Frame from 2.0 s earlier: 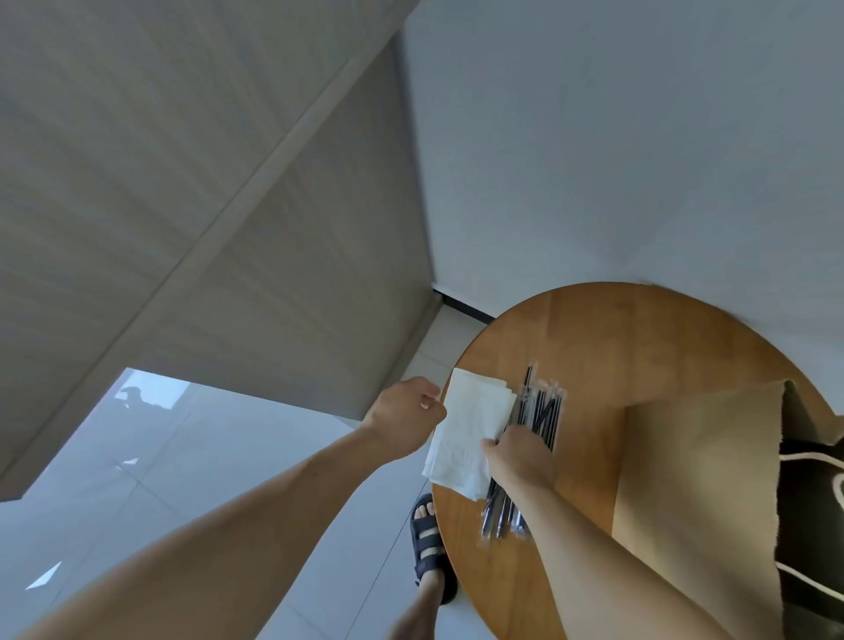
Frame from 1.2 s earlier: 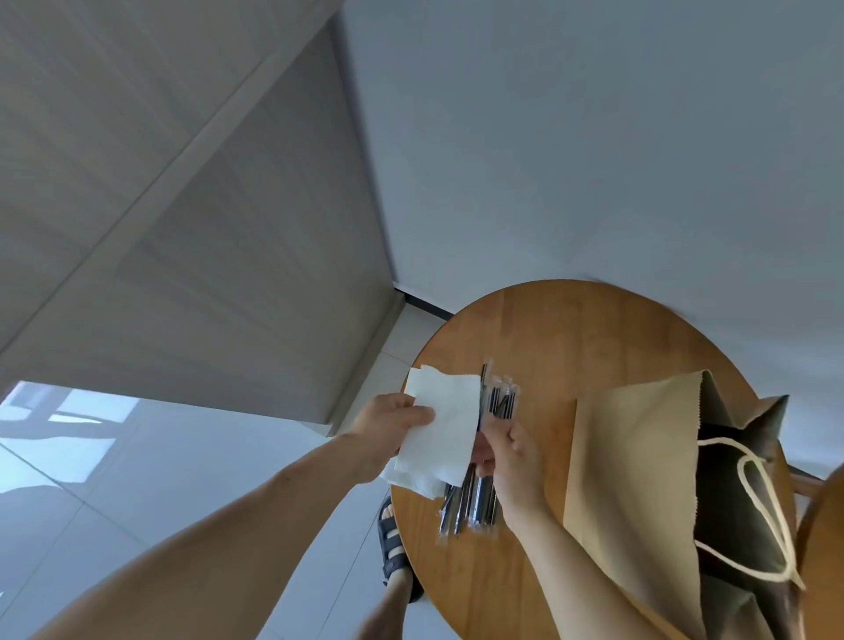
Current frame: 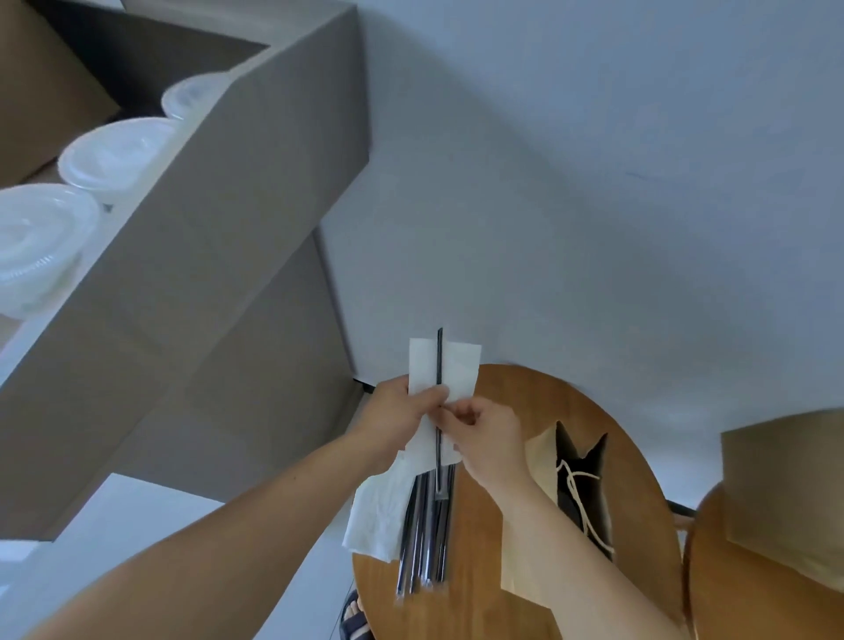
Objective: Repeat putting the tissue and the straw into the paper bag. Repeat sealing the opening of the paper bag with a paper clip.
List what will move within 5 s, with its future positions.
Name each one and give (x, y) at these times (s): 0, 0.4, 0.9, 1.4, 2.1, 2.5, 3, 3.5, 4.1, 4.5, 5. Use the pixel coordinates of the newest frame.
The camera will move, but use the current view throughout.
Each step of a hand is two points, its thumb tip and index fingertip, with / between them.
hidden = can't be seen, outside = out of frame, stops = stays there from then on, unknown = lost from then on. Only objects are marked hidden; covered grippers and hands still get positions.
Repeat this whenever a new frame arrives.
white tissue: (442, 396) (524, 379) (670, 357) (574, 435) (543, 508) (546, 513) (580, 526) hidden hidden hidden hidden
wrapped black straw: (439, 409) (516, 381) (652, 359) (574, 444) (540, 521) (541, 515) hidden hidden hidden hidden hidden
brown paper bag: (561, 521) (561, 521) (561, 521) (563, 549) (561, 520) (564, 520) (572, 525) (555, 508) (571, 516) (583, 512) (586, 505)
left hand: (445, 390)/(448, 393) (526, 360)/(525, 362) (538, 484)/(537, 436) (550, 518)/(544, 539) (536, 516)/(527, 516) (544, 516)/(527, 502) (580, 535)/(557, 501) (616, 578)/(590, 530) (572, 493)/(569, 519) (590, 486)/(588, 494) (589, 471)/(586, 483)
right hand: (430, 404)/(437, 415) (510, 384)/(516, 368) (640, 363)/(646, 366) (576, 451)/(575, 447) (542, 501)/(537, 512) (551, 499)/(555, 483) (618, 463)/(631, 441) (601, 515)/(585, 521) (647, 485)/(629, 457) (649, 476)/(650, 476) (649, 583)/(641, 591)

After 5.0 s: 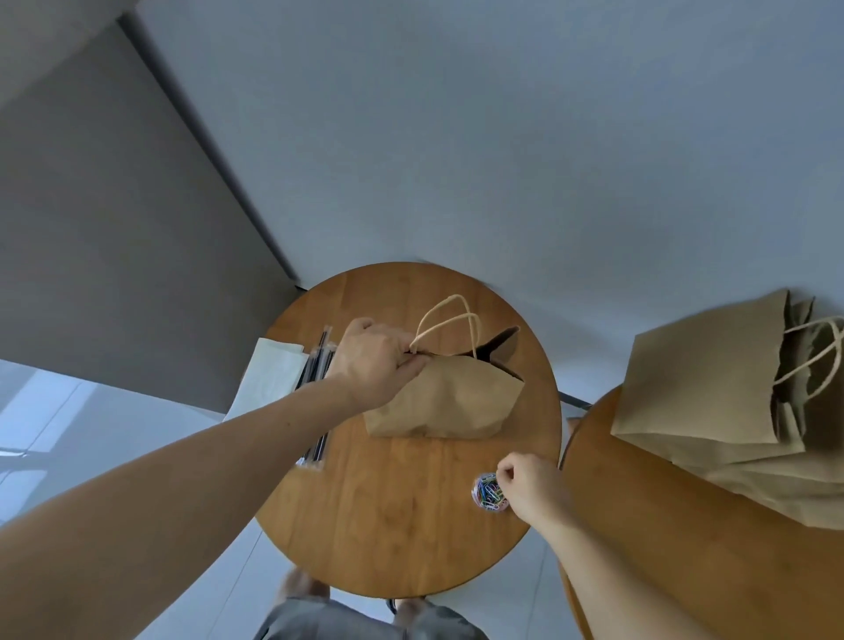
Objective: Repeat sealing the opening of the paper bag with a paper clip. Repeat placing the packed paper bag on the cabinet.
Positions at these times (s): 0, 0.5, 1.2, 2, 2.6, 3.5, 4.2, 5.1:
brown paper bag: (446, 392) (450, 397) (444, 399) (418, 402) (421, 397) (423, 396) (426, 390) (409, 378)
white paper clip: hidden hidden hidden (437, 378) (427, 357) (431, 360) (432, 359) (409, 328)
left hand: (426, 351)/(422, 364) (424, 356)/(426, 366) (423, 357)/(420, 370) (422, 356)/(421, 363) (424, 358)/(420, 366) (425, 348)/(416, 363) (387, 369)/(386, 314) (322, 354)/(335, 349)
right hand: (505, 466)/(498, 473) (497, 487)/(498, 486) (489, 491)/(488, 497) (433, 392)/(438, 387) (438, 359)/(433, 344) (430, 355)/(437, 351) (466, 367)/(493, 308) (486, 337)/(483, 338)

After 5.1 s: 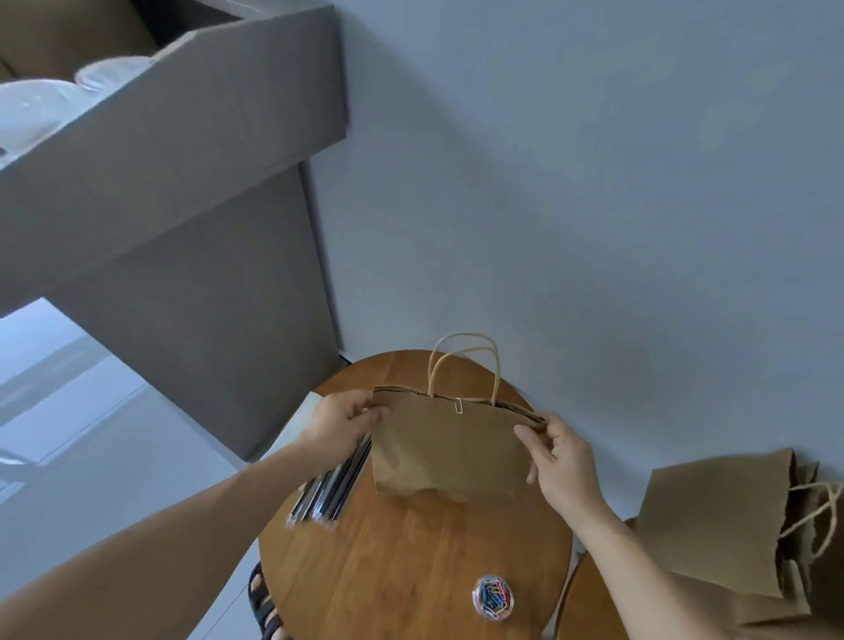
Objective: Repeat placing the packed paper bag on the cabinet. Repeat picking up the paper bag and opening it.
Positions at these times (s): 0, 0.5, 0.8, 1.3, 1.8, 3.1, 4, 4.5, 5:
brown paper bag: (452, 446) (340, 369) (118, 343) outside outside (193, 86) (182, 44) (182, 44) hidden
white paper clip: (459, 405) (302, 285) outside hidden hidden outside outside hidden hidden
left hand: (383, 411)/(395, 409) (184, 312)/(203, 330) outside unknown
right hand: (518, 429)/(516, 429) (419, 303)/(424, 316) (137, 183)/(129, 201) unknown

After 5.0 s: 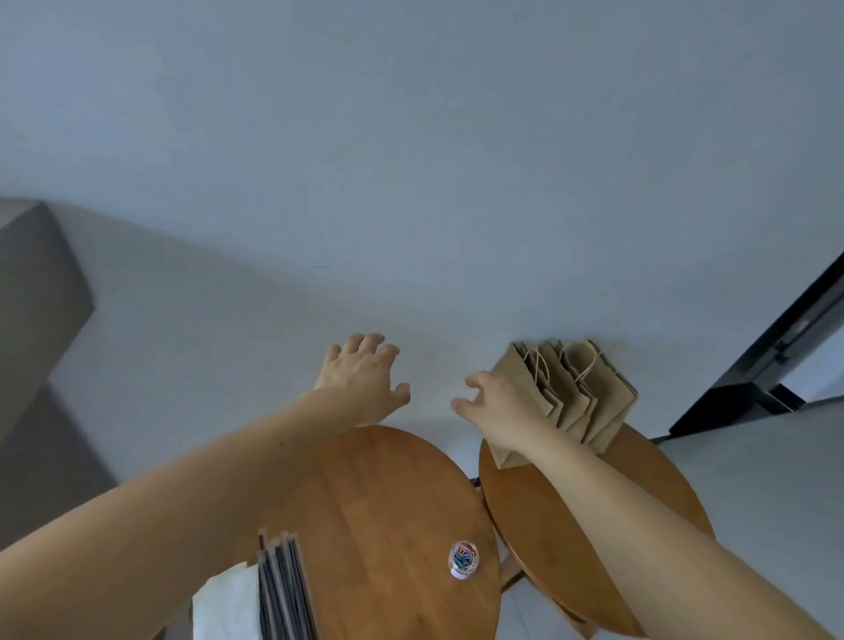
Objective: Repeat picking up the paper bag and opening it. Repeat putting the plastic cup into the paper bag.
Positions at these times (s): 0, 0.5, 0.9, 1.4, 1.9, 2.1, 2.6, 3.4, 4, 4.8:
brown paper bag: (517, 389) (530, 392) (530, 393) (480, 394) (384, 528) (371, 556) (374, 538) (390, 512) (384, 508) (384, 508)
left hand: (409, 381)/(396, 343) (465, 381)/(449, 357) (463, 419)/(443, 397) (431, 420)/(406, 398) (363, 501)/(341, 475) (359, 536)/(337, 507) (393, 550)/(351, 525) (313, 539)/(307, 532) (350, 549)/(326, 490) (160, 395)/(104, 345)
right hand: (450, 396)/(466, 374) (537, 391)/(553, 389) (544, 393)/(552, 400) (494, 393)/(498, 395) (407, 508)/(410, 513) (377, 552)/(399, 541) (389, 546)/(394, 535) (429, 499)/(434, 491) (429, 519)/(407, 468) (268, 374)/(250, 346)

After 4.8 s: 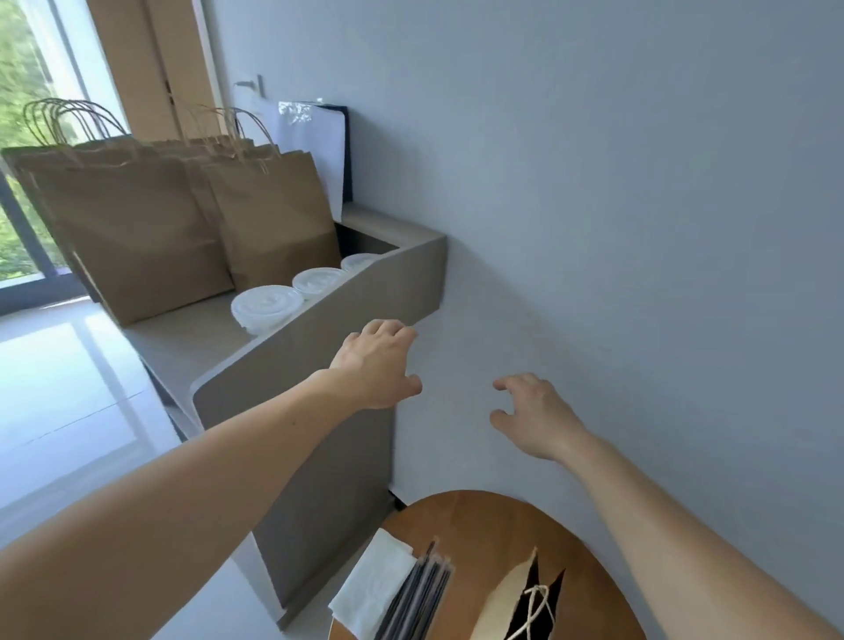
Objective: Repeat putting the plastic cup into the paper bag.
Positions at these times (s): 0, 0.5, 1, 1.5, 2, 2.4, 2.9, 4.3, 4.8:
brown paper bag: (525, 604) (525, 604) (525, 604) (525, 604) (525, 604) (525, 604) (525, 604) outside (516, 638)
clear lidded plastic cup: (266, 310) (266, 310) (260, 321) (252, 275) (474, 314) (589, 508) (566, 530) (515, 636) outside
left hand: (419, 373)/(415, 326) (247, 288)/(245, 246) (206, 299)/(206, 265) (226, 264)/(228, 235) (391, 304)/(396, 267) (516, 497)/(520, 453) (504, 634)/(510, 573) (466, 614)/(475, 609) (453, 600)/(455, 601)
right hand: (492, 408)/(496, 379) (304, 309)/(315, 269) (237, 332)/(244, 285) (245, 282)/(259, 229) (464, 322)/(490, 256) (576, 514)/(600, 445) (554, 543)/(573, 480) outside/(523, 603) outside/(495, 610)

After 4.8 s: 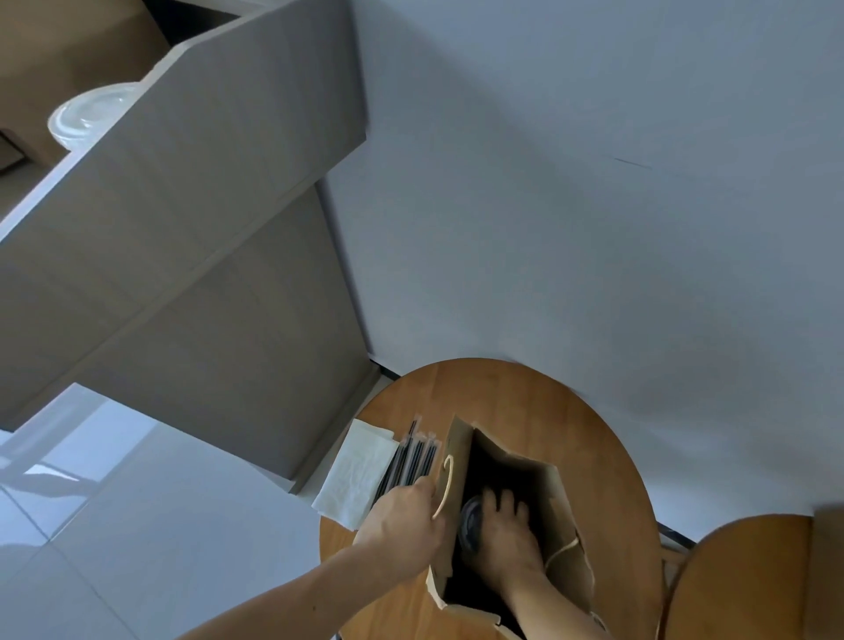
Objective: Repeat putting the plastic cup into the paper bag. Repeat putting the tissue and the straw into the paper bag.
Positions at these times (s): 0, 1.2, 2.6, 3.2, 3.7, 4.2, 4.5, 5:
brown paper bag: (508, 534) (491, 522) stops
white tissue: (355, 474) (355, 474) (356, 475) (356, 471) (339, 460) (343, 461) (345, 458) (365, 402)
wrapped black straw: hidden hidden hidden hidden hidden (404, 497) (400, 493) (373, 419)
left hand: (433, 506)/(436, 504) (451, 475)/(462, 397) (332, 442)/(340, 437) (334, 444)/(341, 438) (348, 438)/(348, 452) (342, 445)/(343, 449) (345, 442)/(348, 443) (362, 396)/(365, 408)
right hand: (466, 542)/(484, 485) (491, 432)/(498, 418) (375, 478)/(380, 496) (364, 481)/(390, 456) (344, 470)/(340, 458) (401, 499)/(405, 504) (404, 495)/(402, 503) (371, 427)/(364, 435)

